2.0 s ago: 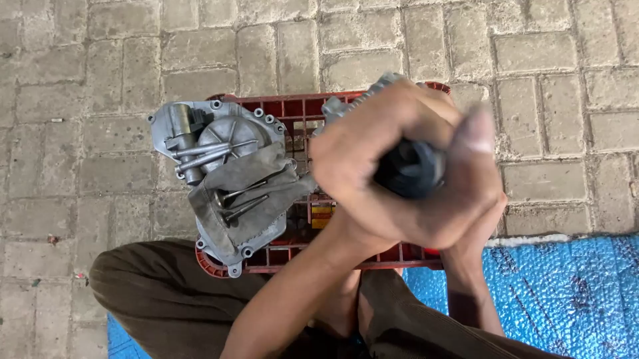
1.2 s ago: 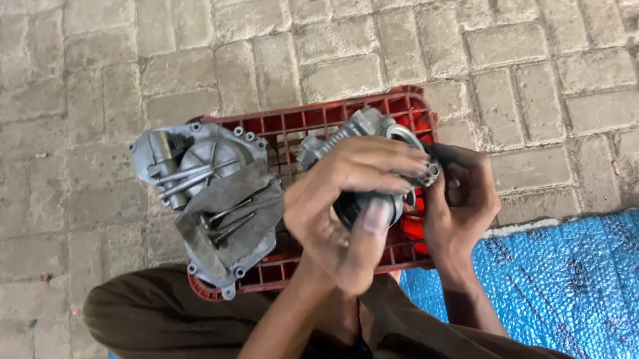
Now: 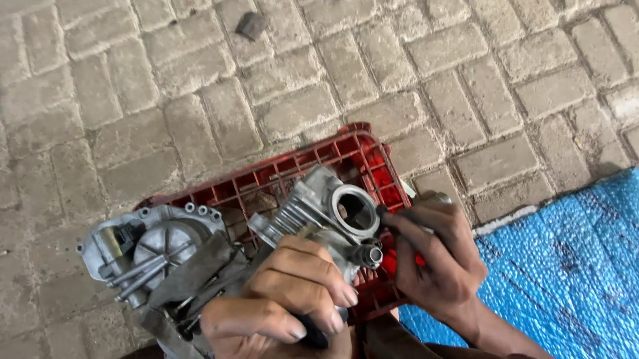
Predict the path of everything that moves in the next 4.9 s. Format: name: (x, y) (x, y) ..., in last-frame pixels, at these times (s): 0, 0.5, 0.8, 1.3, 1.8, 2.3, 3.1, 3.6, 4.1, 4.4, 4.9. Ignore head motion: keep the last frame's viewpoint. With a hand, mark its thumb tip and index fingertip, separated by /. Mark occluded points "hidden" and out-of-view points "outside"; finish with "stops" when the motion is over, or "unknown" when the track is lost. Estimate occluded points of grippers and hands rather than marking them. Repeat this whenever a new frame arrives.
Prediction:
finned metal cylinder head: (319, 224) (326, 214) (329, 220) (320, 236) (291, 277) (291, 277) (263, 254) (278, 203) (276, 221) (272, 224) (285, 229)
small dark piece of sandpaper: (386, 216) (387, 222) (389, 218) (391, 233) (391, 214) (390, 217) (383, 260) (378, 269) (378, 253) (382, 250) (388, 245)
left hand: (342, 310)/(281, 323) (340, 295)/(281, 310) (290, 333)/(291, 314) (353, 337)/(280, 342) (301, 329)/(295, 280) outside/(282, 314) outside/(305, 343) (296, 330)/(318, 330) (341, 348)/(320, 353) outside/(338, 343) (351, 275)/(337, 318)
right hand: (401, 227)/(390, 217) (395, 228)/(388, 233) (399, 226)/(391, 226) (409, 240)/(393, 242) (386, 223)/(380, 201) (384, 226)/(375, 211) (390, 281)/(395, 256) (373, 273)/(385, 260) (368, 261)/(383, 247) (377, 260)/(392, 241) (374, 268)/(387, 256)

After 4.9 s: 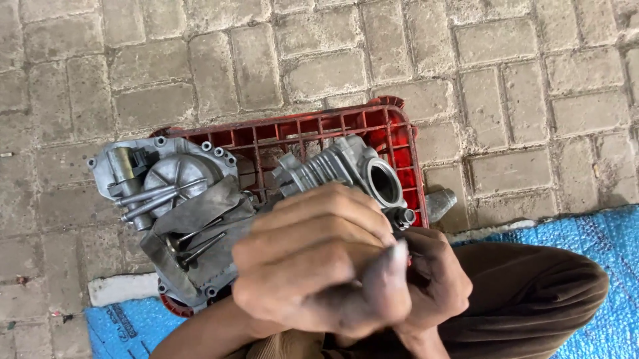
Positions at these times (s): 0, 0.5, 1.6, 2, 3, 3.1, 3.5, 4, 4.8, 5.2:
finned metal cylinder head: (341, 187) (345, 188) (337, 193) (337, 192) (340, 191) (343, 191) (341, 197) (345, 196) (344, 193) (354, 192)
small dark piece of sandpaper: (406, 227) (412, 223) (408, 206) (416, 221) hidden hidden hidden hidden hidden hidden
left hand: (396, 242)/(374, 280) (385, 229)/(359, 268) (395, 229)/(368, 268) (394, 230)/(370, 264) (393, 226)/(371, 263) (393, 224)/(375, 261) (389, 221)/(370, 265) (387, 220)/(362, 264) (387, 234)/(367, 260) (391, 230)/(365, 267)
right hand: (387, 246)/(402, 237) (424, 228)/(443, 221) (403, 221)/(407, 193) (401, 233)/(412, 208) (358, 260)/(368, 250) (362, 258)/(374, 257) (362, 276)/(368, 270) (361, 259)/(370, 260) (348, 267)/(367, 267) (347, 281)/(361, 277)

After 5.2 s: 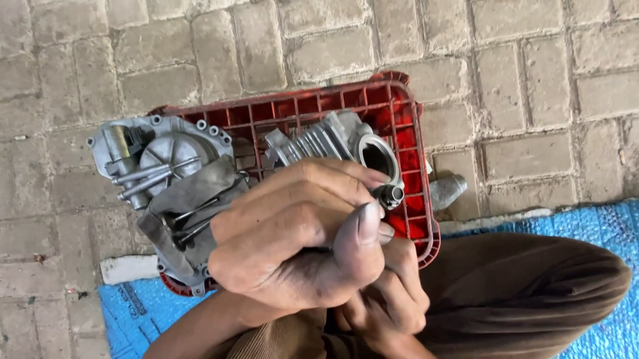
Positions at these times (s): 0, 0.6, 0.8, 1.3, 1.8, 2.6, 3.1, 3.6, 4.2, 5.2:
finned metal cylinder head: (333, 167) (327, 165) (327, 163) (321, 166) (318, 173) (316, 173) (319, 175) (323, 176) (326, 174) (346, 174)
left hand: (374, 209)/(347, 249) (376, 211)/(349, 251) (379, 213)/(353, 244) (379, 219)/(350, 250) (371, 208)/(347, 248) (370, 204)/(342, 247) (363, 204)/(344, 249) (363, 190)/(345, 236) (366, 187)/(357, 237) (370, 223)/(364, 237)
right hand: (343, 269)/(356, 265) (353, 264)/(369, 248) (342, 261)/(367, 239) (364, 267)/(375, 251) (369, 249)/(383, 238) (347, 251)/(352, 229) (349, 258)/(352, 235) (335, 253)/(346, 227) (339, 251)/(349, 227) (367, 261)/(377, 241)

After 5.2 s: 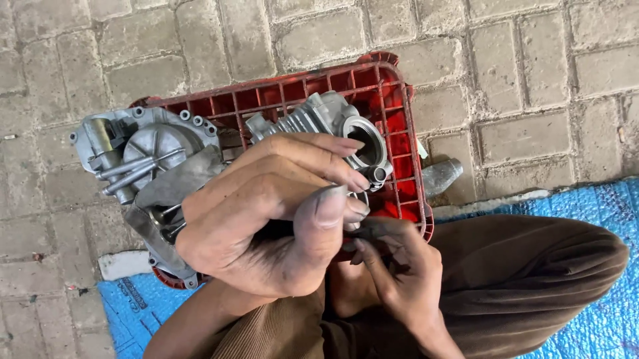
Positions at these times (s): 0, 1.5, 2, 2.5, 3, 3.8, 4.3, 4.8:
finned metal cylinder head: (319, 148) (300, 149) (292, 154) (292, 152) (288, 151) (288, 151) (295, 149) (286, 146)
left hand: (344, 197)/(342, 214) (335, 174)/(340, 211) (331, 174)/(331, 219) (328, 171)/(338, 208) (328, 175)/(330, 217) (335, 184)/(333, 227) (333, 182)/(339, 220) (326, 176)/(323, 224)
right hand: (360, 247)/(370, 226) (328, 248)/(329, 226) (325, 249)/(327, 232) (329, 242)/(326, 237) (367, 236)/(361, 223) (359, 245)/(347, 247) (357, 248)/(355, 259) (382, 262)/(371, 276)

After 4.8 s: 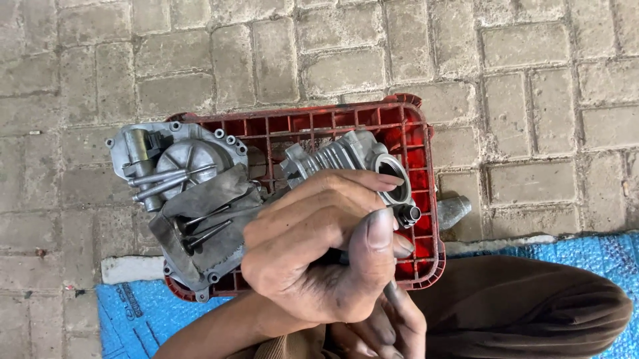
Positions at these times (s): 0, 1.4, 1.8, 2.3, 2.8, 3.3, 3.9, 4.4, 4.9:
finned metal cylinder head: (348, 183) (333, 189) (335, 188) (360, 188) (355, 187) (362, 187) (345, 185) (347, 190) (363, 184)
small dark piece of sandpaper: hidden hidden hidden hidden hidden (385, 261) hidden hidden (396, 237)
left hand: (387, 215)/(377, 259) (389, 208)/(369, 258) (401, 224)/(378, 255) (382, 207)/(382, 256) (382, 206)/(372, 260) (379, 208)/(379, 254) (387, 206)/(372, 255) (385, 210)/(378, 254) (378, 206)/(377, 252)
right hand: (396, 290)/(385, 304) (387, 264)/(376, 240) (391, 272)/(398, 245) (354, 283)/(365, 267) (354, 280)/(362, 271) (378, 263)/(399, 252) (376, 244)/(397, 221) (382, 251)/(393, 234) (388, 250)/(401, 231)

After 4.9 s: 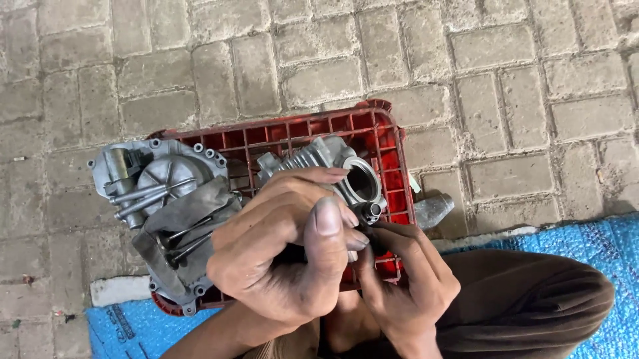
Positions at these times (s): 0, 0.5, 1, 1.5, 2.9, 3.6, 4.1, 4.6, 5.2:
finned metal cylinder head: (321, 185) (301, 187) (320, 177) (329, 179) (321, 188) (320, 174) (323, 182) stops
small dark piece of sandpaper: (371, 237) (385, 231) (398, 220) (394, 191) (412, 233) (395, 231) (387, 233) (390, 229) (394, 237)
left hand: (335, 206)/(339, 251) (344, 213)/(335, 254) (327, 206)/(342, 239) (339, 211)/(350, 249) (339, 207)/(343, 255) (336, 198)/(339, 250) (332, 191)/(336, 244) (334, 199)/(335, 249) (336, 206)/(344, 248)
right hand: (365, 250)/(375, 231) (365, 244)/(384, 224) (399, 227)/(406, 216) (381, 208)/(388, 193) (420, 239)/(421, 232) (404, 237)/(403, 234) (396, 241)/(394, 235) (398, 238)/(396, 234) (402, 241)/(400, 238)

